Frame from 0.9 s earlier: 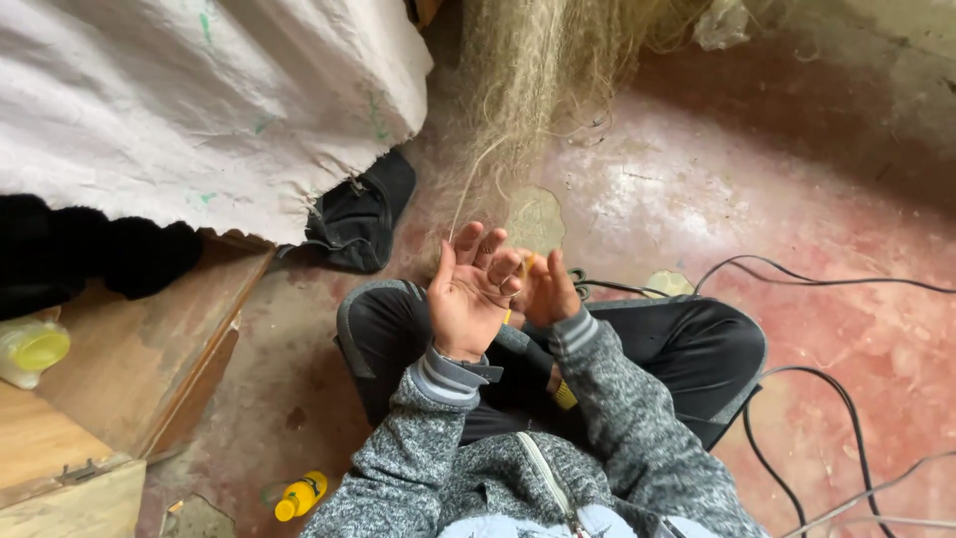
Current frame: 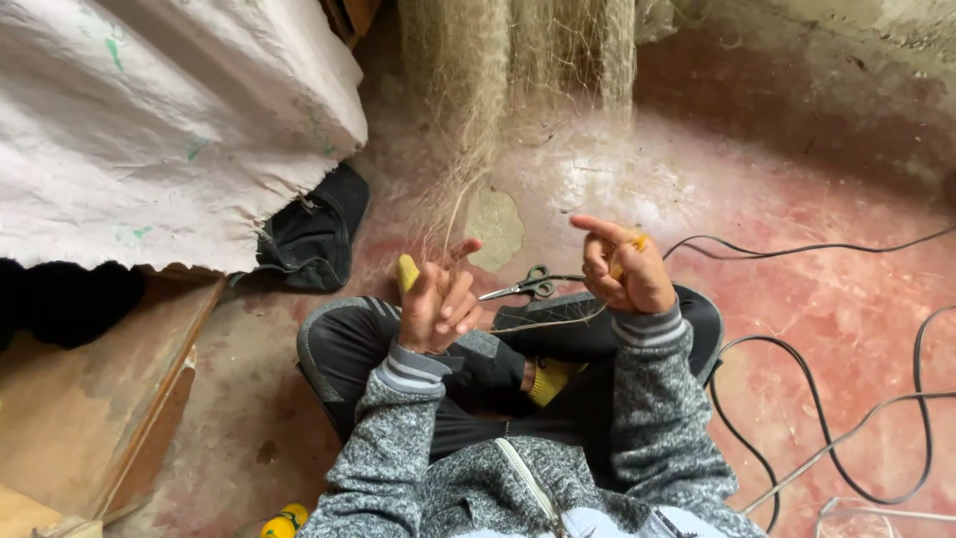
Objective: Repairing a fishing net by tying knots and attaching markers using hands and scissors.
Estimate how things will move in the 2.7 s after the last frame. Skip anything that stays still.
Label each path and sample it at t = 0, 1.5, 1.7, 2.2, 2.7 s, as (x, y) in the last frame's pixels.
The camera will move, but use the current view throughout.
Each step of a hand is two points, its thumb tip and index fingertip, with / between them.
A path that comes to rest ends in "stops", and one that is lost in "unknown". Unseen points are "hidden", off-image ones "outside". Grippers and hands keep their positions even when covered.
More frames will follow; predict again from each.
yellow netting needle: (624, 256) (629, 209) stops
pale fishing net: (485, 82) (485, 49) stops
left hand: (432, 268)/(477, 245) (408, 211)/(435, 209) (411, 212)/(438, 210) (418, 213)/(444, 213) (421, 208)/(444, 215)
right hand: (605, 243)/(575, 218) (654, 183)/(642, 191) (654, 182)/(641, 190) stops

